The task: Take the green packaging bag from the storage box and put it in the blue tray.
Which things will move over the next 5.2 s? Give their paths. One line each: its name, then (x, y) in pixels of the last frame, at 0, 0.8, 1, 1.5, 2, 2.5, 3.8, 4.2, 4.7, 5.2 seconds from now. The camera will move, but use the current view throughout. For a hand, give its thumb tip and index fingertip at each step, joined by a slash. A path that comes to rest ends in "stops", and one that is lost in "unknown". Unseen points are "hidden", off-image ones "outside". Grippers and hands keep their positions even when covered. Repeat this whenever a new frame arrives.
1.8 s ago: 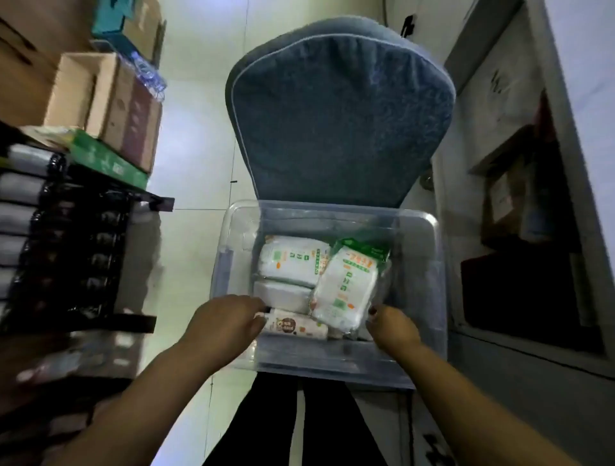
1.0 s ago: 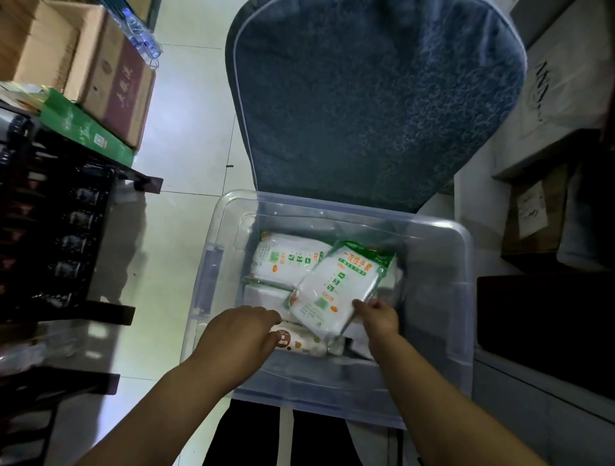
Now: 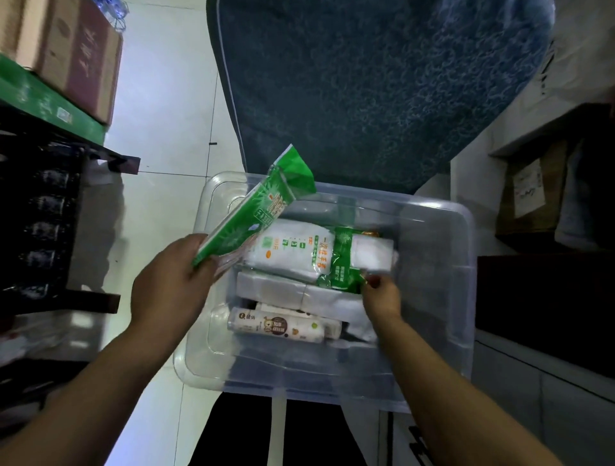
green pack of disposable gloves: (256, 213) (258, 209) (260, 194) (351, 142) hidden hidden hidden hidden hidden hidden
green pack of disposable gloves: (322, 284) (328, 280) (381, 289) hidden hidden hidden hidden hidden hidden hidden
left hand: (209, 257)/(217, 243) (211, 260)/(218, 244) (206, 257)/(214, 242) (226, 227)/(250, 210) unknown
right hand: (366, 286)/(364, 282) (368, 273)/(374, 278) (418, 257)/(423, 267) unknown

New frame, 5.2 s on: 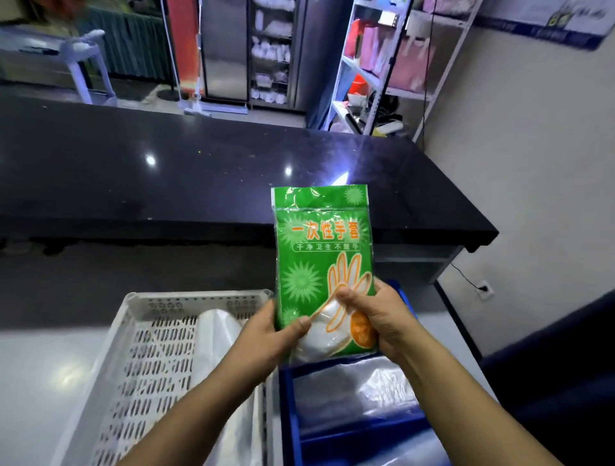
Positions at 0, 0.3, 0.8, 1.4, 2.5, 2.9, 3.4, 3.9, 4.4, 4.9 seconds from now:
green pack of disposable gloves: (278, 269) (422, 212) (430, 208) (331, 282) (333, 280) (338, 280) (344, 279) (344, 279) hidden hidden
green pack of disposable gloves: (324, 273) (387, 240) (399, 244) (332, 297) (331, 312) (332, 301) stops
bunch of clear plastic gloves: (358, 327) (358, 322) (370, 322) (385, 361) (383, 368) (390, 292) (373, 328) (372, 328) (394, 339) (394, 339)
left hand: (307, 320)/(306, 304) (332, 320)/(330, 299) (346, 337)/(335, 318) (364, 416)/(369, 391) (351, 379)/(354, 365) (351, 313)/(359, 302) (333, 327)/(331, 329) (327, 349)/(336, 333) (322, 320)/(325, 307) outside/(230, 451)
right hand: (335, 296)/(337, 283) (413, 272)/(419, 253) (440, 268)/(445, 252) (376, 294)/(375, 276) (373, 288)/(366, 278) (401, 283)/(401, 293) (383, 333)/(375, 314) (379, 320)/(373, 315) (384, 304)/(378, 295) (324, 399)/(313, 393)

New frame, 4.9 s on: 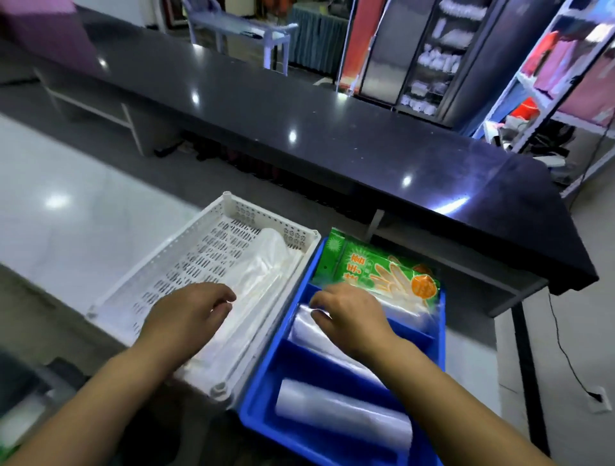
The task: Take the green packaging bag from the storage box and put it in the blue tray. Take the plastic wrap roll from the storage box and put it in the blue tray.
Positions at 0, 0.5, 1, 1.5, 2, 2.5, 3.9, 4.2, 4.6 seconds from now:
plastic wrap roll with bear label: hidden outside outside outside outside outside outside outside (40, 400)
left hand: (224, 303)/(232, 297) outside outside outside outside outside outside outside (47, 435)/(30, 387)
right hand: (310, 307)/(305, 303) outside outside outside outside outside outside outside/(55, 451) (270, 458)/(297, 399)

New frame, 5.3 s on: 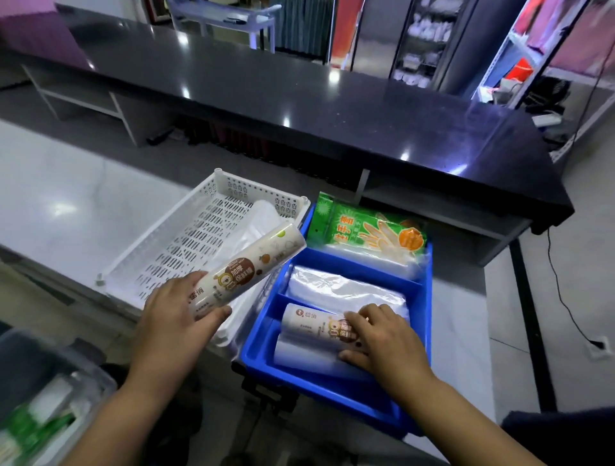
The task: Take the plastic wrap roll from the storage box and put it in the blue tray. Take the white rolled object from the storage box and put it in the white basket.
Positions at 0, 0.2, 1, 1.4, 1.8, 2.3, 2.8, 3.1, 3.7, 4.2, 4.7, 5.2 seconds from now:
plastic wrap roll with bear label: (245, 269) (249, 261) (231, 251) (294, 267) (348, 351) (350, 376) (305, 370) (305, 370) (305, 370) hidden hidden hidden
plastic wrap roll with bear label: (332, 328) (328, 324) (317, 327) (317, 327) (317, 327) (317, 327) (317, 327) hidden hidden hidden hidden hidden
unlabeled plastic wrap roll: (327, 359) (327, 359) (328, 361) (372, 350) (475, 307) (468, 321) (374, 292) (352, 352) (339, 343) hidden hidden hidden
left hand: (226, 310)/(204, 272) (229, 299)/(208, 261) (209, 285)/(195, 245) (265, 293)/(263, 253) (320, 360)/(335, 319) (322, 378)/(330, 338) (294, 280)/(296, 274) (257, 264)/(263, 266) (227, 288)/(228, 291) outside/(2, 393) outside outside
right hand: (341, 354)/(347, 318) (339, 358)/(341, 314) (282, 353)/(288, 335) (342, 337)/(355, 297) (484, 273)/(508, 240) (461, 278)/(492, 247) (345, 300)/(367, 255) (293, 347)/(299, 306) (294, 322)/(297, 298) (161, 335)/(163, 316) outside outside

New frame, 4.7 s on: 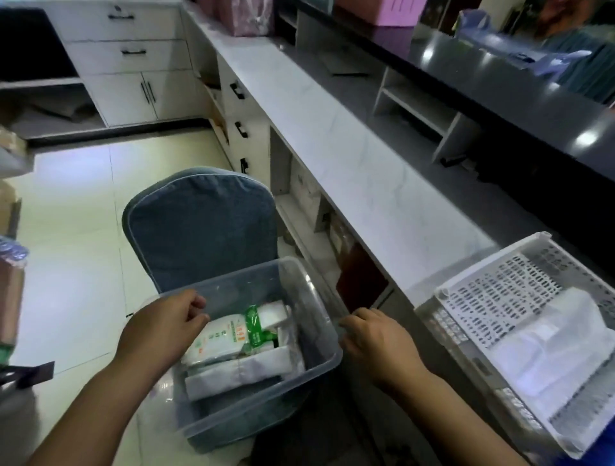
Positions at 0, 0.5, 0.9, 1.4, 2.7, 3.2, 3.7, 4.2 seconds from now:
banded bundle of white plastic bags: (240, 373) (240, 373) (233, 368) (236, 371) (219, 314) (192, 306) (182, 305) (215, 280)
banded bundle of white plastic bags: (272, 313) (272, 313) (272, 313) (272, 313) (272, 313) (266, 309) (268, 298) (341, 259)
left hand: (202, 312)/(201, 306) (164, 331)/(165, 327) (176, 346)/(174, 342) (191, 348)/(191, 346) (213, 310)/(208, 310) (188, 301)/(179, 306) (174, 307)/(166, 309) (214, 282)/(215, 273)
right hand: (333, 332)/(331, 319) (270, 342)/(271, 339) (265, 351)/(266, 338) (266, 357)/(265, 357) (263, 285)/(261, 281) (256, 311)/(256, 318) (266, 296)/(271, 295) (371, 243)/(370, 236)

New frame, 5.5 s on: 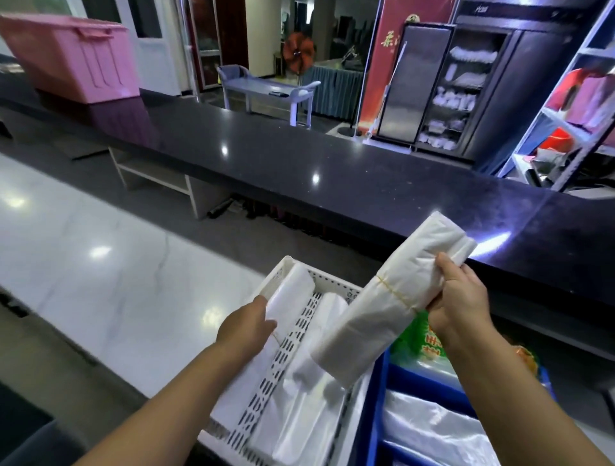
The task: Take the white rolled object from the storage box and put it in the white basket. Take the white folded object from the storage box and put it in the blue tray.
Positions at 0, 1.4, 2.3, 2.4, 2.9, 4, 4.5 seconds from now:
banded bundle of white plastic bags: (394, 298) (231, 306) (300, 370) (300, 371) (291, 364) (156, 414) hidden
loose stack of white plastic bags: (306, 389) (306, 381) (348, 379) (347, 378) (329, 376) (168, 446) hidden
left hand: (271, 316)/(263, 307) (237, 309)/(227, 309) (321, 386)/(333, 348) (325, 401)/(341, 360) (293, 381)/(312, 342) outside outside
right hand: (436, 254)/(434, 248) (298, 373)/(282, 362) (359, 372)/(348, 366) (356, 375)/(346, 366) (331, 366)/(319, 362) outside outside

